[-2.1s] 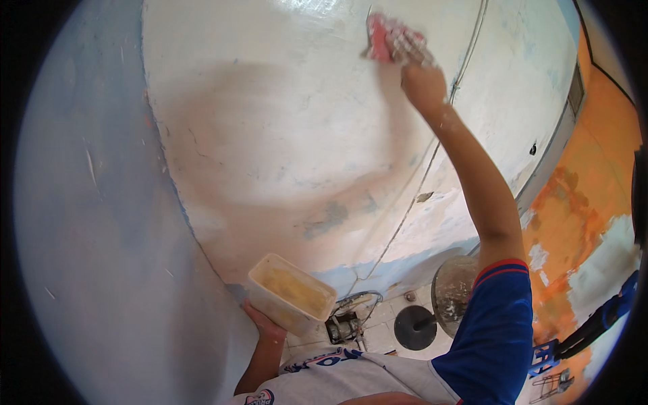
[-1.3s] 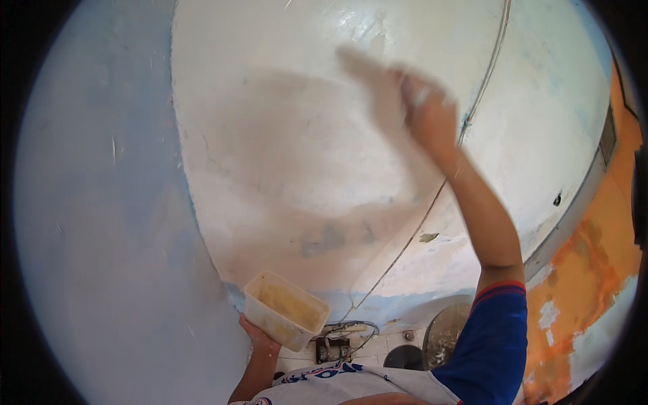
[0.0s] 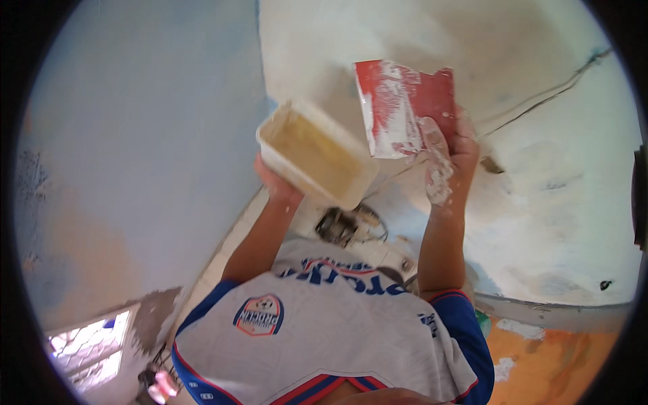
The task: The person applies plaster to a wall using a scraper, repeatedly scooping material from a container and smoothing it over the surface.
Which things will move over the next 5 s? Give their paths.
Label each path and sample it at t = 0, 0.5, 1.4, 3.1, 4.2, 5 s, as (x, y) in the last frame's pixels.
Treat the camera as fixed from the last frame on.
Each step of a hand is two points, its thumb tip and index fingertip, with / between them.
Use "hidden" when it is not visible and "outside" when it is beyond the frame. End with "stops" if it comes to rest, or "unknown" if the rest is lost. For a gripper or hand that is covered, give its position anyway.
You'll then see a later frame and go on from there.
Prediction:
white plastic plaster container: (316, 154) (326, 167) (358, 170) (392, 194) (335, 159) (338, 155)
red plaster scraper: (403, 107) (360, 163) (372, 159) (466, 194) (550, 30) (551, 60)
left hand: (260, 146)/(286, 122) (282, 133)/(313, 123) (313, 132)/(345, 134) (361, 163)/(386, 167) (302, 147)/(329, 141) (309, 139)/(335, 140)
right hand: (424, 120)/(433, 95) (374, 184)/(374, 162) (378, 174)/(383, 151) (471, 206)/(476, 195) (556, 58)/(553, 29) (558, 84)/(548, 53)

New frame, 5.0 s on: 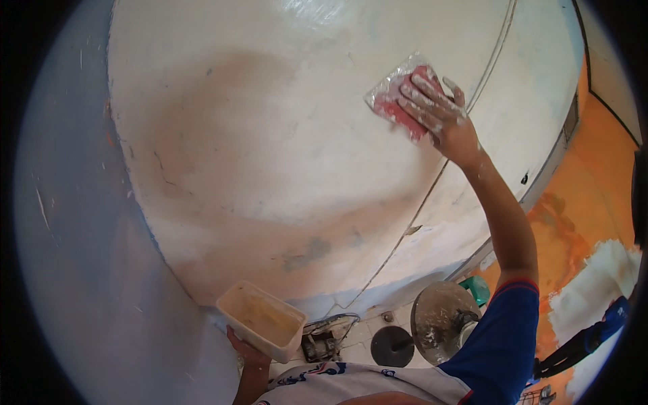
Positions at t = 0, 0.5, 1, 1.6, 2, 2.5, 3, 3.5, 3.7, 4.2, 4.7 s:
white plastic plaster container: (261, 320) (263, 326) (258, 325) (250, 323) (246, 322) (247, 323) (247, 327) (248, 332) (248, 331) (236, 329) (234, 332)
red plaster scraper: (405, 96) (390, 129) (353, 124) (458, 29) (340, 100) (350, 101) (371, 96) (308, 163) (444, 12) (412, 40) (299, 187)
left hand: (228, 328)/(246, 309) (228, 334)/(245, 315) (221, 329)/(240, 311) (213, 324)/(233, 309) (210, 324)/(231, 307) (211, 325)/(231, 308) (211, 329)/(230, 310) (209, 332)/(228, 314) (208, 333)/(228, 314) (199, 334)/(219, 317) unknown
right hand: (421, 116)/(402, 93) (409, 137)/(396, 118) (386, 138)/(376, 119) (443, 55)/(444, 34) (377, 119)/(367, 100) (386, 120)/(378, 104) (397, 113)/(391, 97) (344, 170)/(329, 156) (434, 36)/(434, 17) (422, 71)/(416, 45) (330, 188)/(317, 171)

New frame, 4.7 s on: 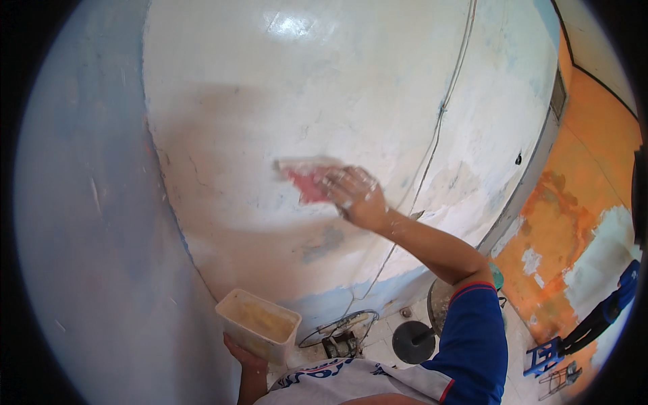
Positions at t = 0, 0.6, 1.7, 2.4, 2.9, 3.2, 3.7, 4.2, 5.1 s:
white plastic plaster container: (260, 327) (257, 330) (252, 328) (283, 286) (291, 294) (295, 310) (301, 304) (306, 317) (311, 317)
red plaster scraper: (312, 179) (318, 168) (315, 230) (329, 305) (367, 291) (360, 281) (372, 293) (374, 311) (360, 318)
right hand: (337, 179)/(325, 165) (343, 172)/(326, 160) (332, 241)/(337, 220) (343, 305)/(334, 298) (382, 287)/(378, 278) (377, 275)/(370, 256) (377, 280)/(362, 268) (377, 294)/(362, 286) (366, 301)/(349, 299)

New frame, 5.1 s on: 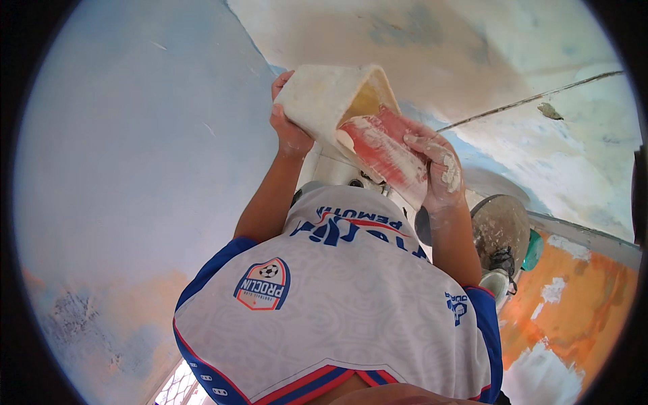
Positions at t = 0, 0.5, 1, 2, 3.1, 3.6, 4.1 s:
white plastic plaster container: (334, 109) (306, 126) (276, 119) (272, 127) hidden (281, 137) (283, 140)
red plaster scraper: (387, 154) (369, 133) outside hidden hidden outside outside
left hand: (272, 101)/(296, 74) (245, 120)/(274, 100) (231, 117)/(259, 96) (226, 126)/(255, 107) unknown
right hand: (412, 139)/(395, 119) (396, 128)/(388, 101) (504, 14)/outside unknown

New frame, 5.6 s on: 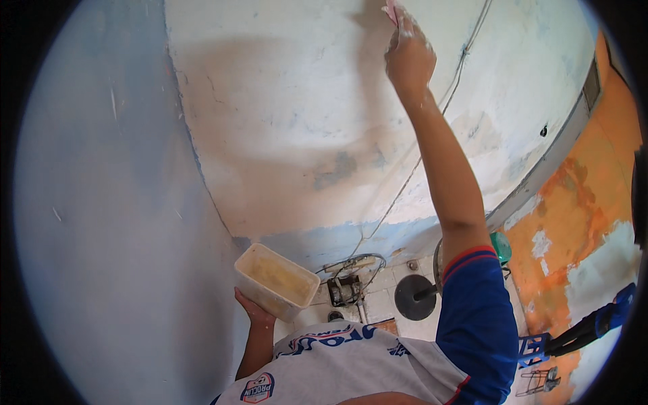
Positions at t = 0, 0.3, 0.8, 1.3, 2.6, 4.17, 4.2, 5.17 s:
white plastic plaster container: (276, 281) (277, 282) (276, 283) (278, 284) (343, 266) (375, 269) (375, 271) (389, 258)
red plaster scraper: (393, 14) (315, 109) (312, 119) (322, 123) (433, 228) (458, 267) (458, 266) (444, 277)
left hand: (236, 288)/(254, 269) (236, 287)/(254, 268) (236, 288)/(256, 270) (235, 293)/(253, 275) (291, 267)/(312, 243) (328, 291)/(337, 255) (328, 290)/(337, 254) (343, 273)/(346, 232)
right hand: (390, 41)/(387, 23) (340, 113)/(329, 98) (329, 118)/(320, 103) (332, 123)/(324, 107) (448, 234)/(444, 218) (463, 252)/(453, 236) (463, 251)/(453, 235) (449, 259)/(439, 251)

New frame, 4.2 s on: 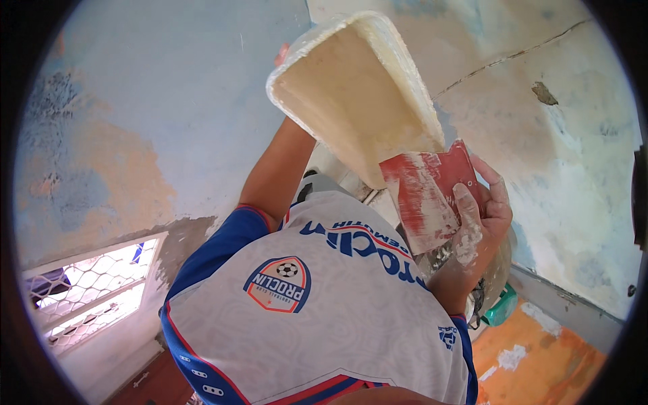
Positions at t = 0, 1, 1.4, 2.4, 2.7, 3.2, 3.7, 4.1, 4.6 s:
white plastic plaster container: (356, 96) (387, 104) (395, 114) (378, 107) (354, 66) (318, 20) (306, 24) (319, 40) (332, 37)
red plaster scraper: (431, 196) (418, 205) (414, 208) (419, 139) (383, 96) (334, 59) (308, 54) (326, 59) (356, 39)
left hand: (283, 57)/(328, 39) (308, 50)/(361, 32) (332, 58)/(378, 47) (325, 56)/(364, 53) (295, 28)/(340, 14) outside outside (288, 3)/(321, 6) (303, 18)/(334, 19)
right hand: (458, 185)/(471, 157) (444, 196)/(450, 178) (438, 200)/(442, 185) (433, 139)/(442, 118) (392, 95)/(401, 81) (340, 54)/(355, 43) (320, 47)/(336, 43) (351, 51)/(365, 47) (371, 40)/(386, 35)

